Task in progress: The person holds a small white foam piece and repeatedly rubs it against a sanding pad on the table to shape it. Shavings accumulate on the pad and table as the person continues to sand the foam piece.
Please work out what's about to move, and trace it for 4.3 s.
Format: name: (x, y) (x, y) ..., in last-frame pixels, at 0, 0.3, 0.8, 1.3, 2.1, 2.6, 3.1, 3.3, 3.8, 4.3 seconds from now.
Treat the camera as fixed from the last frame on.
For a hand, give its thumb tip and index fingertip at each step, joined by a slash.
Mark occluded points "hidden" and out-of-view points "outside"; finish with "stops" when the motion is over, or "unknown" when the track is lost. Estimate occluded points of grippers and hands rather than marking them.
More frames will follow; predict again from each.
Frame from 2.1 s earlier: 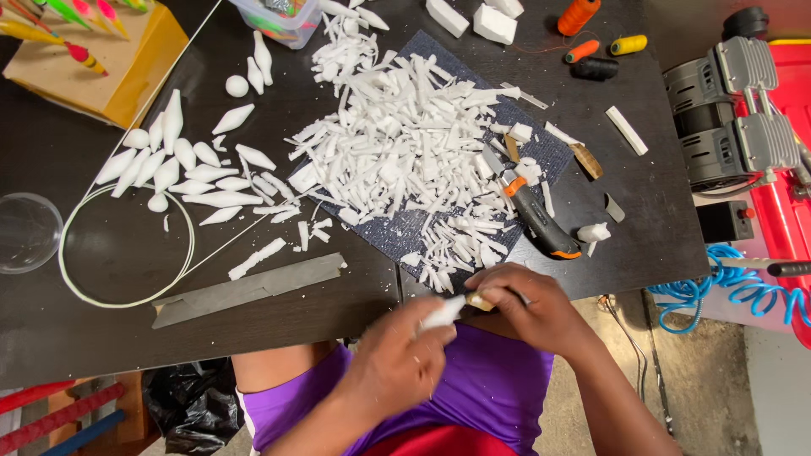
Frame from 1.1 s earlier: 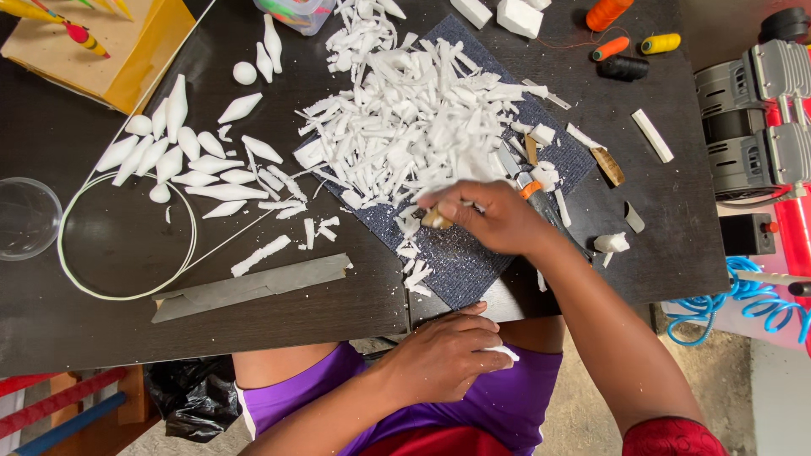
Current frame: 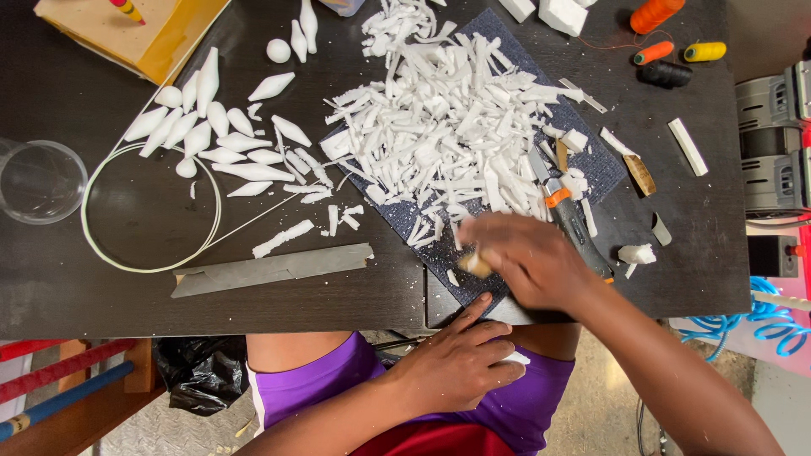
small tapered white foam piece: (514, 358) (511, 368) (508, 369) (511, 372) (440, 265) (449, 265) (504, 271) (519, 263) (505, 258) (506, 257)
small gray and tan sandpaper piece: (474, 262) (461, 310) (462, 251) (437, 227) (460, 271) (468, 275) (463, 267) (467, 277) (467, 272) (458, 254)
left hand: (494, 364)/(512, 368) (489, 378)/(512, 376) (487, 377)/(511, 379) (487, 382)/(514, 382) (428, 289)/(436, 265) (433, 288)/(439, 260) (476, 297)/(484, 273) (456, 275)/(466, 259) (457, 270)/(464, 252) (450, 258)/(453, 247)
right hand: (487, 257)/(465, 247) (467, 298)/(446, 291) (471, 245)/(450, 226) (448, 231)/(428, 204) (469, 279)/(462, 279) (465, 287)/(465, 276) (493, 278)/(494, 258) (518, 271)/(515, 251) (503, 271)/(505, 245) (504, 272)/(505, 248)

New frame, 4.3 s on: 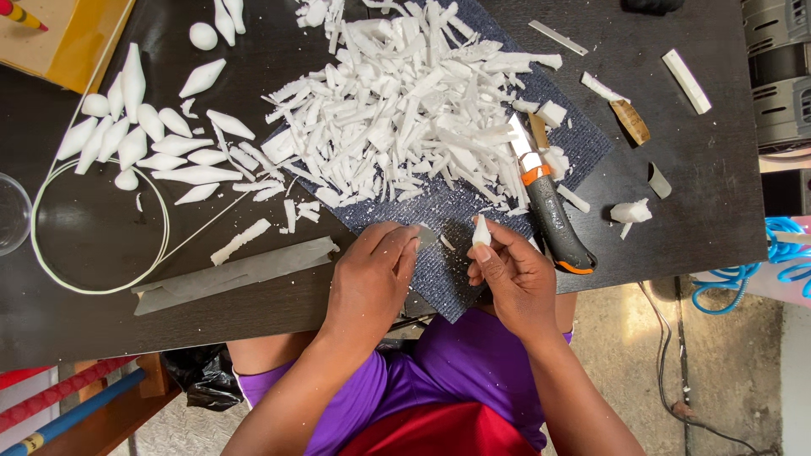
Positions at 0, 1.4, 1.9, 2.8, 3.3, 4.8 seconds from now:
small tapered white foam piece: (482, 233) (432, 240) (435, 242) (422, 237) (368, 240) (397, 236)
small gray and tan sandpaper piece: (426, 237) (406, 237) (405, 232) (395, 248) (418, 243) (476, 238)
long gray sandpaper strip: (236, 275) (224, 291) (226, 295) (215, 301) (219, 300) (237, 291)
left hand: (417, 242)/(419, 229) (399, 237)/(401, 230) (402, 242)/(402, 230) (407, 254)/(401, 233) (370, 246)/(363, 216) (398, 247)/(393, 234)
right hand: (480, 249)/(480, 223) (443, 248)/(440, 227) (439, 258)/(444, 246) (440, 255)/(449, 223) (414, 251)/(423, 227) (486, 240)/(482, 247)

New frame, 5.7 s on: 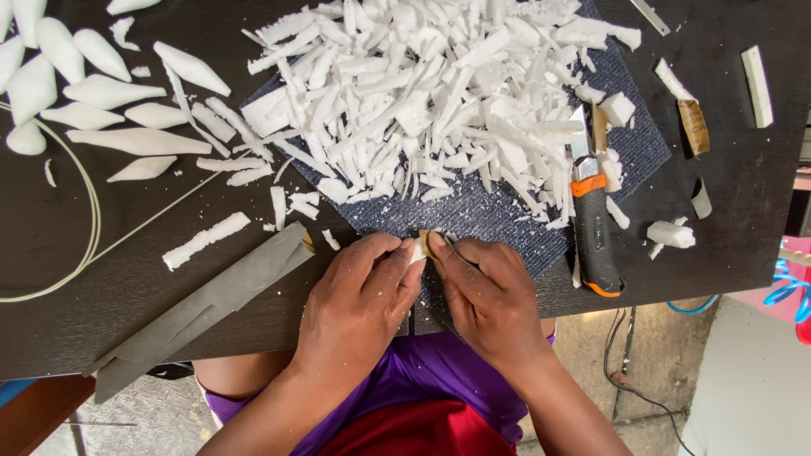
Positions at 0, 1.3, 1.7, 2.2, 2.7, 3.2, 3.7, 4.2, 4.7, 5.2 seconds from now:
small gray and tan sandpaper piece: (427, 242) (421, 246) (422, 250) (431, 229) (444, 232) (431, 237) (427, 234) (423, 246) (432, 247) (430, 232)
left hand: (419, 263)/(413, 248) (414, 261)/(407, 257) (414, 262)/(408, 259) (412, 263)/(409, 261) (417, 259)/(418, 251) (418, 263)/(415, 267) (414, 260)/(407, 276) (417, 256)/(405, 276) (416, 257)/(404, 282) (413, 257)/(402, 286)
right hand: (441, 263)/(435, 240) (450, 257)/(428, 238) (455, 259)/(429, 238) (453, 253)/(433, 234) (462, 254)/(452, 231) (449, 261)/(433, 238) (451, 259)/(431, 238) (450, 262)/(429, 248) stops

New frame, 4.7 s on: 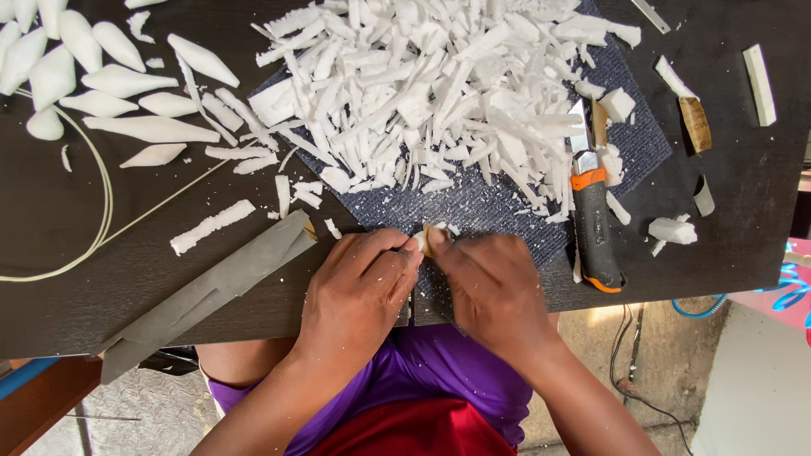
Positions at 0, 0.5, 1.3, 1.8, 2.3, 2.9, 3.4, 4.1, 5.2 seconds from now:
small gray and tan sandpaper piece: (430, 237) (428, 222) (453, 217) (430, 222) (437, 223) (425, 236) (431, 227) (434, 215) (434, 226)
left hand: (413, 245)/(402, 269) (411, 246)/(400, 273) (418, 249)/(407, 245) (417, 253)/(405, 250) (415, 254)/(405, 248) (415, 255)/(403, 246) (416, 253)/(405, 243) (419, 252)/(404, 236) (419, 252)/(409, 236)
right hand: (448, 254)/(429, 241) (443, 250)/(426, 241) (465, 235)/(455, 212) (446, 247)/(429, 228) (456, 249)/(431, 241) (450, 252)/(425, 248) (449, 254)/(425, 252) (461, 237)/(438, 222) (452, 247)/(433, 237)

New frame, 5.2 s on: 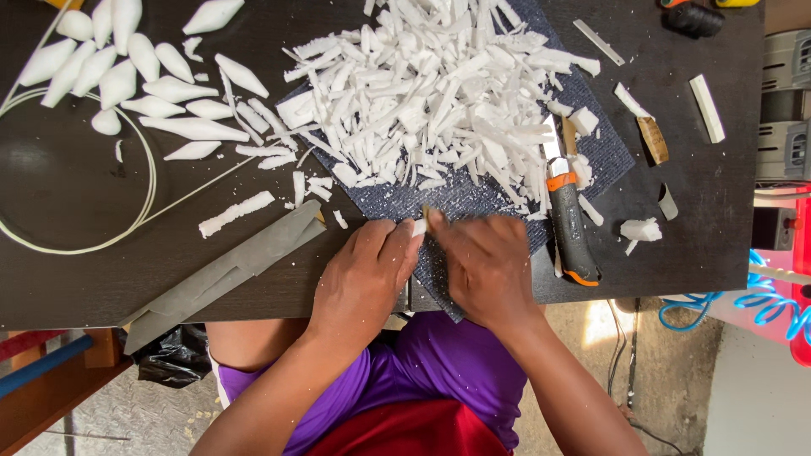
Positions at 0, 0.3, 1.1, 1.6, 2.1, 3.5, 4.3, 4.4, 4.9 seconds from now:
small gray and tan sandpaper piece: (428, 215) (424, 213) (422, 215) (418, 223) (441, 198) (417, 221) (417, 226) (417, 232) (437, 210)
right hand: (444, 234)/(428, 224) (441, 240)/(420, 226) (446, 239)/(423, 231) (442, 241)/(418, 233) (460, 220)/(442, 205) (440, 239)/(419, 230) (444, 241)/(422, 236) (442, 246)/(419, 242) (456, 229)/(444, 209)

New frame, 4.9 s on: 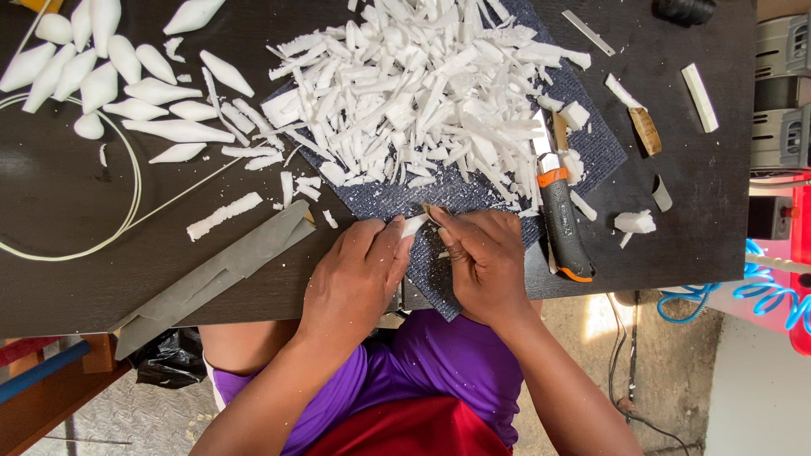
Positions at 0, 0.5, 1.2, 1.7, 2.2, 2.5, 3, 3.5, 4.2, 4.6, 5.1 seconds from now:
small gray and tan sandpaper piece: (427, 209) (422, 211) (416, 210) (415, 210) (438, 202) (428, 208) (419, 218) (415, 223) (429, 206) (420, 221) (420, 216)
right hand: (447, 227)/(434, 207) (434, 235)/(419, 213) (438, 238)/(416, 229) (438, 237)/(414, 227) (454, 224)/(442, 200) (440, 228)/(431, 204) (441, 240)/(421, 227) (444, 243)/(421, 232) (446, 224)/(434, 202) (435, 239)/(418, 225) (442, 240)/(420, 231)

